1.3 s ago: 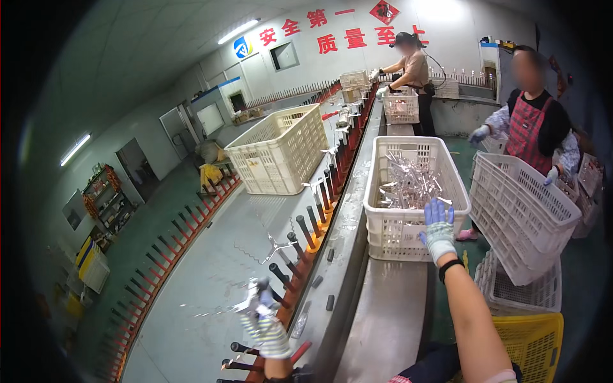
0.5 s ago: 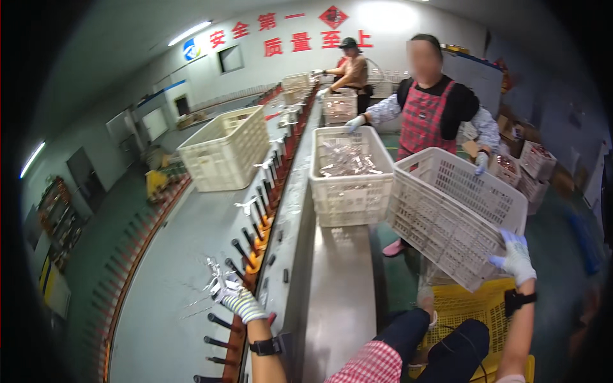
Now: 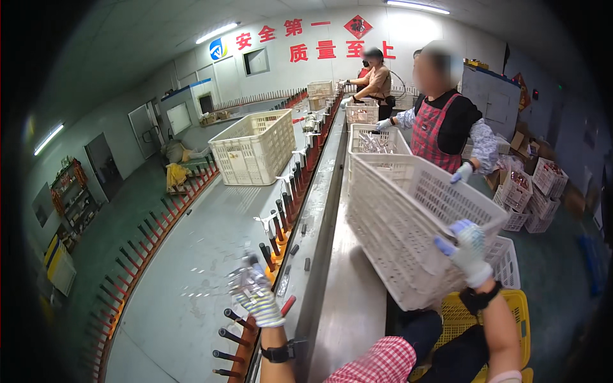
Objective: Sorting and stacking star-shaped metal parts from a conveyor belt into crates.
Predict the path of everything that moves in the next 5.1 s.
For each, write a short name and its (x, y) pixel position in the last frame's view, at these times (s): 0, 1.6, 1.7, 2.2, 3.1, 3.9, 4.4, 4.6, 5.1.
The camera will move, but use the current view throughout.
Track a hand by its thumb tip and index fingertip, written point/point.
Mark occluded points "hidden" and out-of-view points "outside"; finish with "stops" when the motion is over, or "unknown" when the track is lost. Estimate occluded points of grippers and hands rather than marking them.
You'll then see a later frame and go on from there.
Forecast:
white crate with paper label: (420, 228) (395, 305) (392, 309) (389, 314) (390, 317) (384, 324) (385, 337) (392, 340) (383, 342)
bunch of star-shaped metal parts: (244, 278) (372, 372) (372, 372) (372, 372) (372, 372) hidden hidden hidden hidden
bunch of star-shaped metal parts: hidden (221, 318) (203, 336) (221, 305) (316, 331) hidden hidden hidden hidden
star-shaped metal part: hidden hidden hidden hidden (232, 313) (220, 335) hidden hidden hidden
left hand: (252, 280)/(244, 269) (227, 321)/(212, 311) (210, 334)/(199, 325) (234, 308)/(217, 300) (326, 363)/(307, 333) (235, 367)/(228, 347) (246, 327)/(234, 309) (235, 319)/(239, 314) outside/(297, 381)
right hand: (438, 240)/(451, 237) outside outside outside outside outside outside outside outside

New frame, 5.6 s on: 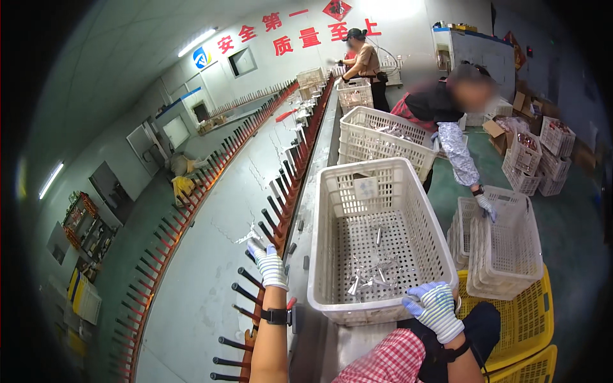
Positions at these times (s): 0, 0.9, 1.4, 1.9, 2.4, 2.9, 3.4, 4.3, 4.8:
white crate with paper label: (378, 239) (377, 242) (376, 243) (375, 247) (383, 249) (374, 250) (380, 247) (451, 200) (434, 209)
bunch of star-shaped metal parts: (250, 237) (246, 228) (258, 217) (248, 224) (337, 241) hidden hidden hidden hidden
left hand: (269, 249)/(248, 237) (251, 230)/(247, 229) (267, 214)/(259, 212) (250, 221)/(250, 217) (322, 246)/(319, 233) (269, 239)/(249, 230) (247, 222)/(247, 216) unknown

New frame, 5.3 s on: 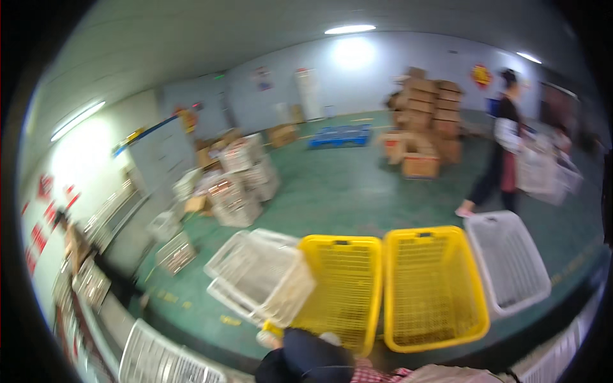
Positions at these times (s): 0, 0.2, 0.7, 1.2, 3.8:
white crate with paper label: (168, 362) outside outside outside outside

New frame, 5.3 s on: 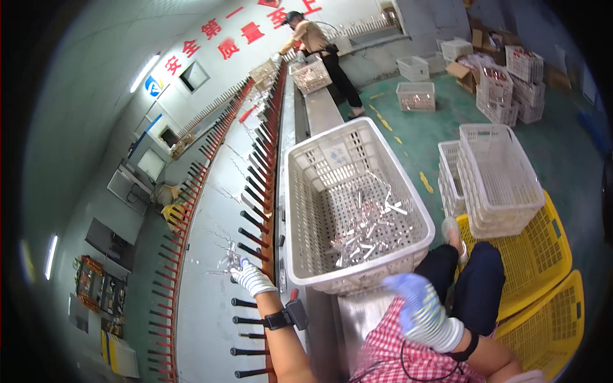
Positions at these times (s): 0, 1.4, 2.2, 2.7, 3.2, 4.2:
left hand: (241, 259)/(233, 260) (436, 207)/(433, 185) (438, 205)/(438, 188) (308, 197)/(309, 185) (290, 259)/(268, 248) (249, 241)/(245, 239)
right hand: (404, 308)/(391, 284) (465, 213)/(463, 199) (462, 211)/(457, 202) (470, 223)/(465, 222) (466, 227)/(465, 236) (466, 227)/(465, 234)

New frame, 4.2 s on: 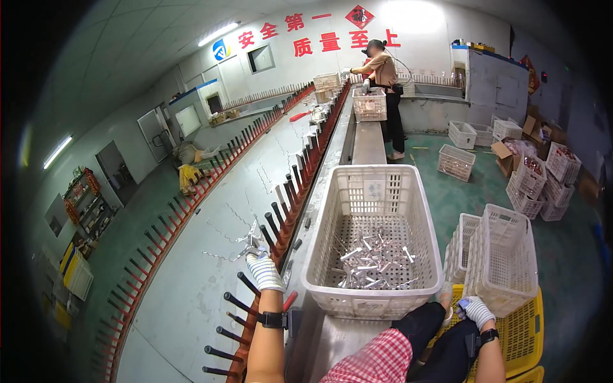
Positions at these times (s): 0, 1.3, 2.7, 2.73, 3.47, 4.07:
bunch of star-shaped metal parts: (251, 241) (237, 235) hidden hidden hidden hidden
bunch of star-shaped metal parts: hidden hidden (230, 270) (227, 270) (228, 263) (251, 249)
left hand: (262, 248)/(257, 244) (247, 241)/(242, 236) (237, 271)/(235, 266) (233, 270)/(231, 264) (239, 262)/(234, 259) (258, 248)/(246, 244)

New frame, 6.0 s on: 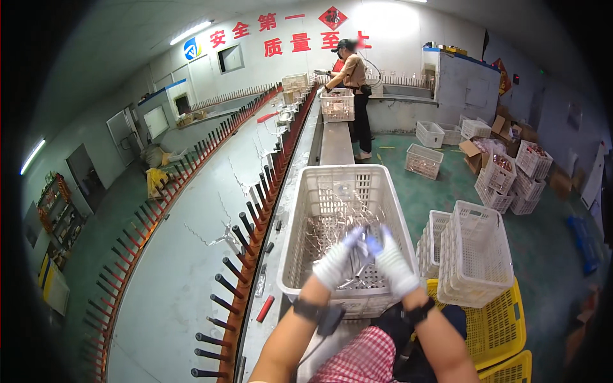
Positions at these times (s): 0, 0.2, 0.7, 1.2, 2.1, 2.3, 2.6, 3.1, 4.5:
bunch of star-shaped metal parts: (364, 235) (349, 223) hidden hidden hidden hidden hidden hidden hidden
bunch of star-shaped metal parts: hidden hidden (209, 281) (185, 310) (180, 305) (204, 290) (204, 277) (204, 278) hidden
left hand: (357, 234)/(368, 237) (339, 243)/(336, 232) (222, 291)/(205, 283) (190, 303)/(183, 293) (200, 304)/(191, 294) (222, 287)/(212, 278) (214, 280)/(214, 273) (213, 294)/(203, 292) (250, 276)/(232, 265)
right hand: (368, 236)/(378, 226) (338, 295)/(342, 274) unknown

